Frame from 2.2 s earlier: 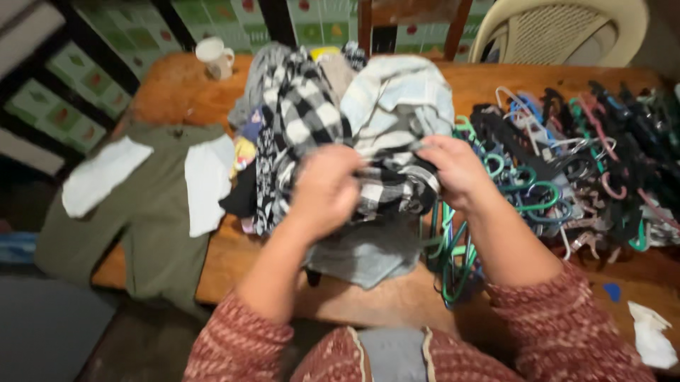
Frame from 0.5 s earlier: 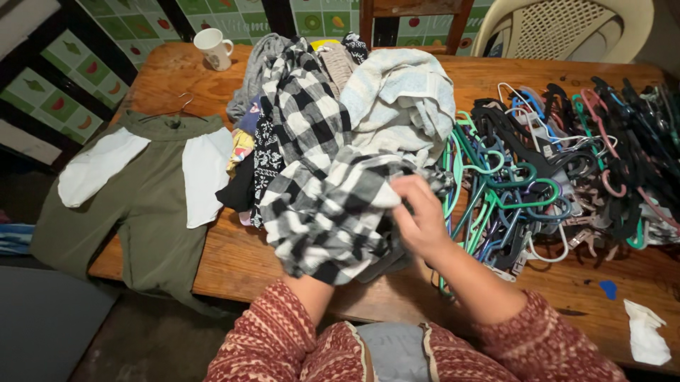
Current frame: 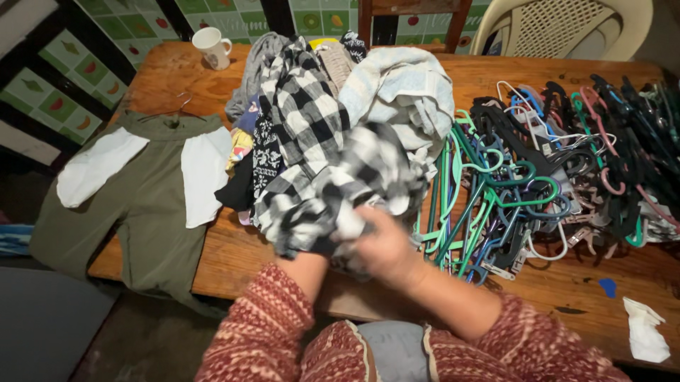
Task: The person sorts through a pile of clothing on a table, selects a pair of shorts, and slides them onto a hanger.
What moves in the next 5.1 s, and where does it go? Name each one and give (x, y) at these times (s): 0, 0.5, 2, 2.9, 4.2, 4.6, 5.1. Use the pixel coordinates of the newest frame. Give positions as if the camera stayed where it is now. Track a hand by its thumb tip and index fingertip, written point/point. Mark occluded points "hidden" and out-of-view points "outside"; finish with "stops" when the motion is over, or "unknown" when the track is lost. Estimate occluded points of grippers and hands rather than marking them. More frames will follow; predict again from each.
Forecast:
black-and-white checked shorts: (340, 196) (368, 197) (378, 212) (382, 202) (378, 183) (341, 155) (327, 135)
left hand: (374, 183)/(380, 177) (381, 158)/(371, 148) (375, 189)/(366, 166) (388, 169)/(399, 166) (239, 200)/(254, 181) (290, 119)/(275, 110) (325, 183)/(317, 155)
right hand: (354, 239)/(354, 225) (400, 206)/(400, 195) (398, 224)/(405, 205) (392, 224)/(380, 219) (614, 128)/(644, 125) (432, 136)/(435, 123) (381, 171)/(381, 150)

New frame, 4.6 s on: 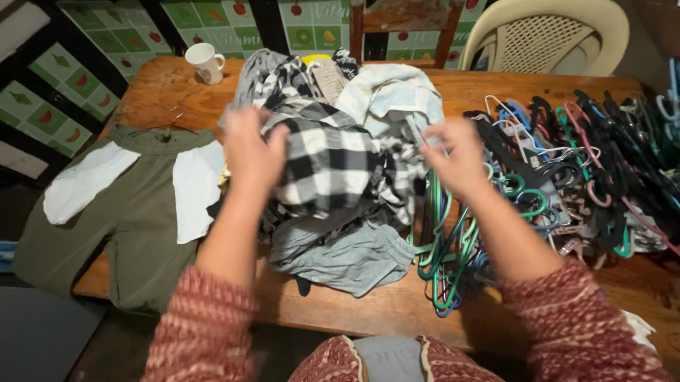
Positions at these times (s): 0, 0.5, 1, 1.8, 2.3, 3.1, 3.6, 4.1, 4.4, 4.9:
black-and-white checked shorts: (338, 168) (324, 147) (317, 142) (344, 180) (357, 180) (355, 179) (370, 187) (359, 187) (359, 190) (364, 197)
left hand: (287, 133)/(272, 124) (322, 195)/(314, 168) (238, 102)/(243, 108) (355, 171)/(352, 162) (304, 158)/(305, 148) (283, 162)/(287, 135) (377, 187)/(368, 163) (333, 154)/(345, 152) (372, 232)/(385, 209) (360, 194)/(348, 191)
right hand: (427, 149)/(430, 136) (377, 183)/(377, 162) (393, 177)/(391, 156) (381, 187)/(375, 176) (418, 179)/(428, 174) (439, 175)/(413, 147) (390, 157)/(382, 127) (389, 227)/(392, 217) (398, 206)/(406, 187) (467, 169)/(481, 158)

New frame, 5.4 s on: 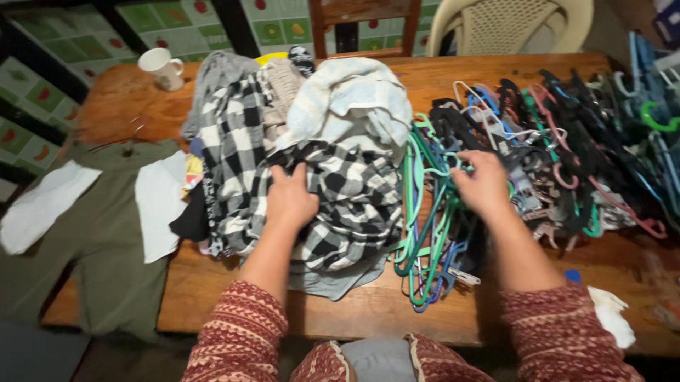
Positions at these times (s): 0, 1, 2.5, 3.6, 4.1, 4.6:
lime green plastic hanger: (661, 117) outside (587, 163) (613, 204) stops
wide black plastic hanger: (467, 140) (467, 140) (467, 140) (491, 146) (594, 116) (581, 138)
left hand: (308, 196)/(302, 162) (310, 199)/(295, 165) (286, 210)/(288, 181) (293, 214)/(291, 188) (292, 210)/(292, 182) (294, 204)/(294, 177)
right hand: (455, 171)/(464, 154) outside (575, 181)/(570, 167) (532, 144)/(527, 135) (679, 75)/(663, 77) unknown

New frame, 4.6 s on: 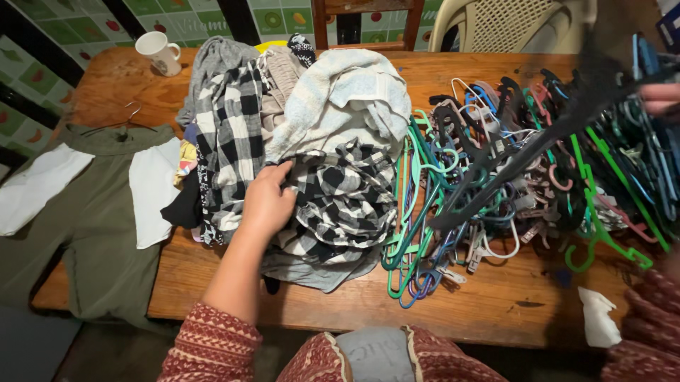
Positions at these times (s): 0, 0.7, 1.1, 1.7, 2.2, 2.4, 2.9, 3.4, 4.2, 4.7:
black-and-white checked shorts: (335, 202) (335, 202) (335, 202) (335, 202) (335, 202) (335, 202) (335, 202) (310, 206) (280, 203) (303, 185)
emerald green plastic hanger: (420, 210) (420, 210) (420, 210) (423, 211) (429, 215) (439, 212) (515, 95) (329, 100) (280, 114) (311, 87)
wide black plastic hanger: (580, 128) (554, 160) (532, 210) stops
left hand: (286, 191)/(288, 164) (267, 189)/(265, 166) (267, 190)/(265, 168) (306, 194)/(309, 171) (414, 231)/(420, 225) (396, 221)/(398, 215) (358, 214)/(356, 210) (275, 169)/(286, 136) (237, 141)/(252, 113) (206, 133)/(213, 100)

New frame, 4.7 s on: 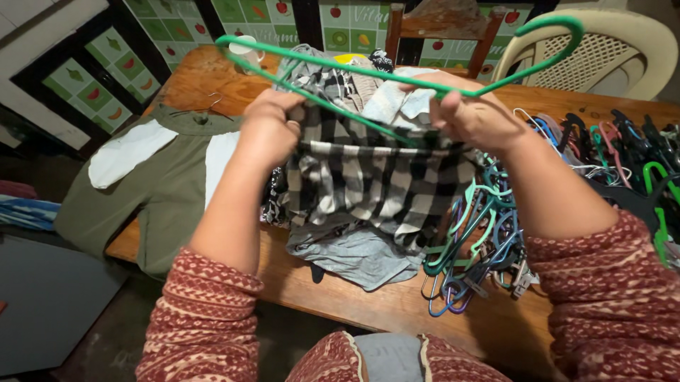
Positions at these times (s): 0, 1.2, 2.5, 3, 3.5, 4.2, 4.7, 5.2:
black-and-white checked shorts: (377, 180) (381, 183) (405, 177) (398, 182) (390, 181) (426, 146) (429, 167) (442, 164)
emerald green plastic hanger: (393, 95) (404, 133) (418, 117) (410, 111) (409, 103) (532, 36) (492, 76) (488, 84)
left hand: (289, 126)/(301, 98) (254, 133)/(276, 117) (308, 145)/(303, 130) (293, 141)/(293, 125) (295, 135)/(293, 117) (260, 153)/(263, 135) (293, 155)/(301, 143) (357, 135)/(344, 119)
right hand: (434, 99)/(405, 97) (443, 126)/(441, 143) (514, 141)/(523, 140) (513, 160)/(515, 149) (522, 150)/(519, 118) (615, 83)/(613, 87) (561, 117)/(558, 123) (555, 135)/(551, 135)

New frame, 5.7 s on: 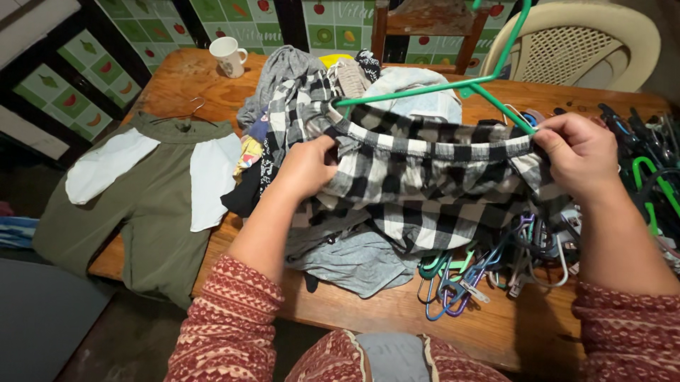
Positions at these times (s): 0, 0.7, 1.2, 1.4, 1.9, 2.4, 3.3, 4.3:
black-and-white checked shorts: (430, 180) (420, 194) (413, 192) (404, 187) (402, 191) (382, 196) (395, 185) (369, 192)
emerald green plastic hanger: (452, 98) (431, 128) (442, 123) (441, 113) (434, 115) (431, 127) (433, 107) (370, 104)
left hand: (336, 167)/(334, 153) (333, 189)/(323, 186) (308, 191)/(303, 183) (275, 199)/(253, 194) (301, 205)/(278, 177) (245, 219)/(246, 211) (319, 216)/(323, 203) (314, 121)/(299, 126)
right hand: (538, 134)/(539, 135) (511, 153)/(512, 149) (513, 155)/(513, 153) (519, 147)/(519, 146) (504, 148)/(509, 147) (492, 153)/(498, 152) (494, 139)/(497, 135) (448, 223)/(456, 218)

